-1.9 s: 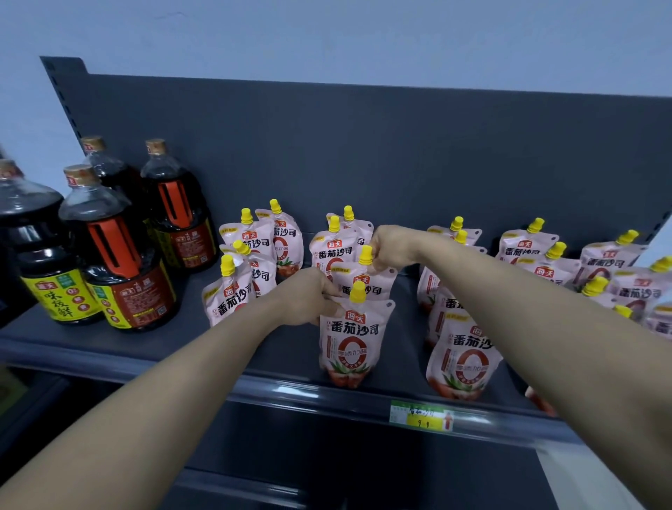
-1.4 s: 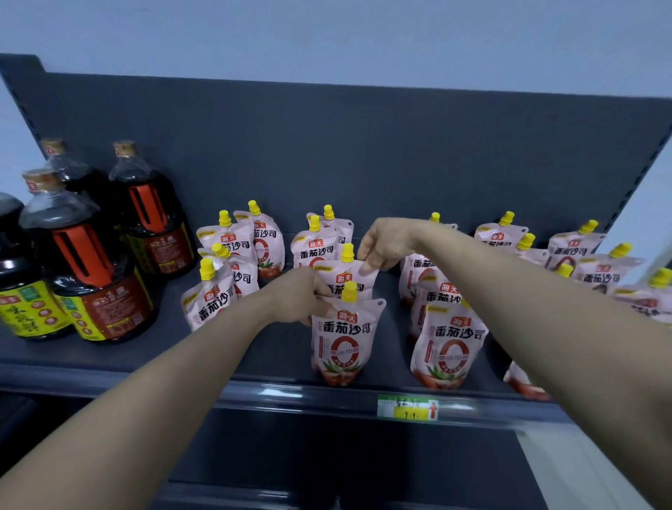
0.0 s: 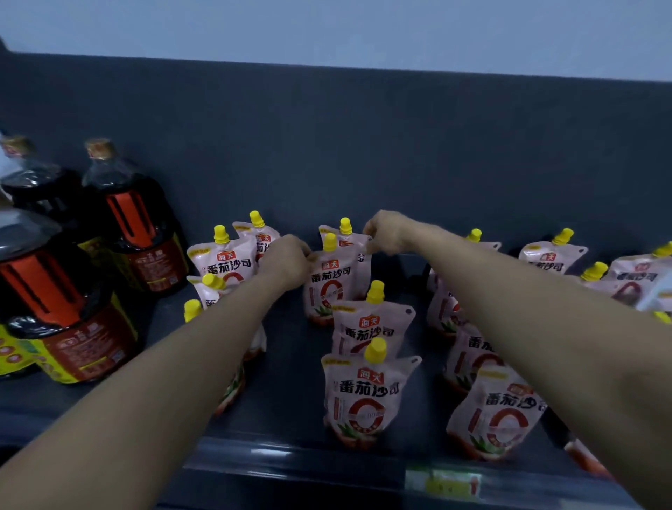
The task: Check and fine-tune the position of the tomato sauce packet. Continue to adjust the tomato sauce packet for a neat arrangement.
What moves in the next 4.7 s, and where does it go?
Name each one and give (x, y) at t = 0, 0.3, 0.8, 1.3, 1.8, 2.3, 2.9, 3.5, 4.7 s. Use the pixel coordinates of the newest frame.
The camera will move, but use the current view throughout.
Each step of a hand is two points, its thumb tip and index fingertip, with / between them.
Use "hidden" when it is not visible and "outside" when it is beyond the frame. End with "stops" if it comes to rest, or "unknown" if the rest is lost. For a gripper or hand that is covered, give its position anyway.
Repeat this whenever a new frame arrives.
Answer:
pink tomato sauce pouch with yellow cap: (331, 280) (346, 280) (371, 279) (372, 279) (366, 289) stops
pink tomato sauce pouch with yellow cap: (354, 258) (356, 246) (370, 247) (358, 254) stops
pink tomato sauce pouch with yellow cap: (218, 368) (218, 368) (218, 368) (218, 368) (218, 368) (218, 368) (212, 371) (236, 385) (231, 383)
pink tomato sauce pouch with yellow cap: (226, 307) (226, 307) (226, 307) (226, 307) (226, 307) (226, 307) (239, 305) (262, 314) (252, 320)
left hand: (315, 255)/(312, 263) (321, 255)/(326, 261) (347, 259)/(354, 265) (347, 264)/(357, 266) (343, 248)/(348, 236) (246, 234)/(240, 233) (191, 343)/(196, 350) (220, 347)/(231, 345) (205, 248)/(195, 240)
right hand: (364, 248)/(367, 246) (379, 241)/(383, 246) (393, 240)/(394, 243) (404, 229)/(403, 226) (404, 228)/(400, 225) (290, 244)/(292, 237) (243, 285)/(253, 279) (266, 297)/(271, 285) (273, 238)/(286, 236)

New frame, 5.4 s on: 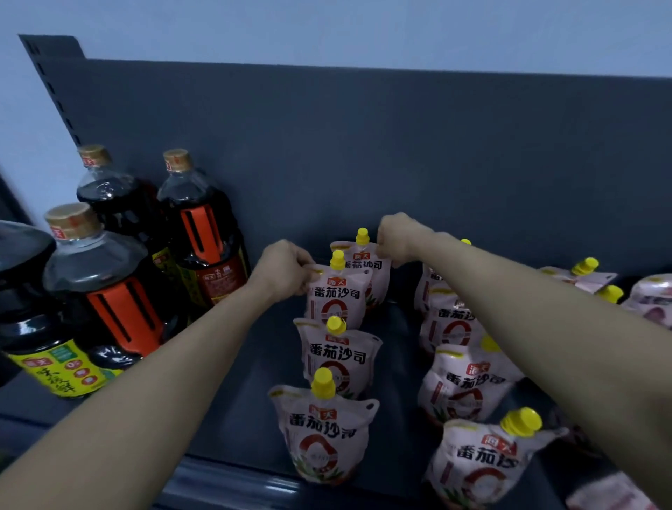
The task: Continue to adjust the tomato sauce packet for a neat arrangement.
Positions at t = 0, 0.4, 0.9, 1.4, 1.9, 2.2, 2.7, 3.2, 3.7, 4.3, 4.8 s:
pink tomato sauce pouch with yellow cap: (364, 268) (366, 267) (354, 264) (354, 264) (354, 264) (354, 264) (354, 264) (362, 260) (347, 258) stops
left hand: (311, 273)/(313, 279) (326, 271)/(329, 277) (324, 272)/(320, 266) (321, 333)/(337, 325) (326, 315)/(307, 311) (304, 415)/(301, 408) (328, 385)/(326, 388) (326, 275)/(323, 256) (327, 273)/(331, 279) (328, 275)/(335, 275) (326, 281)/(334, 276)
right hand: (386, 252)/(392, 255) (390, 246)/(394, 243) (381, 240)/(386, 241) (386, 245)/(391, 250) (381, 273)/(385, 277) (360, 349)/(352, 326) (373, 287)/(363, 292) (354, 247)/(364, 242) (342, 241)/(353, 244) (345, 238)/(358, 243) (344, 239)/(356, 238)

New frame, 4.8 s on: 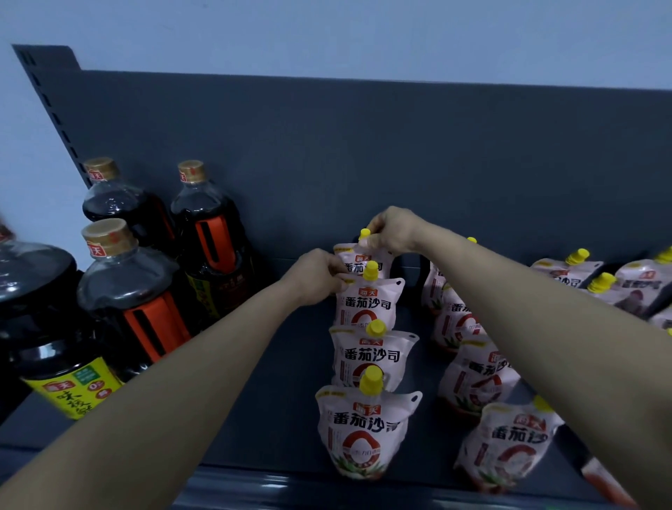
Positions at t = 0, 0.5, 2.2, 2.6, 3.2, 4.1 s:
left hand: (345, 284)/(351, 278) (363, 243)/(375, 237) outside unknown
right hand: (358, 242)/(368, 241) (413, 214)/(417, 213) unknown

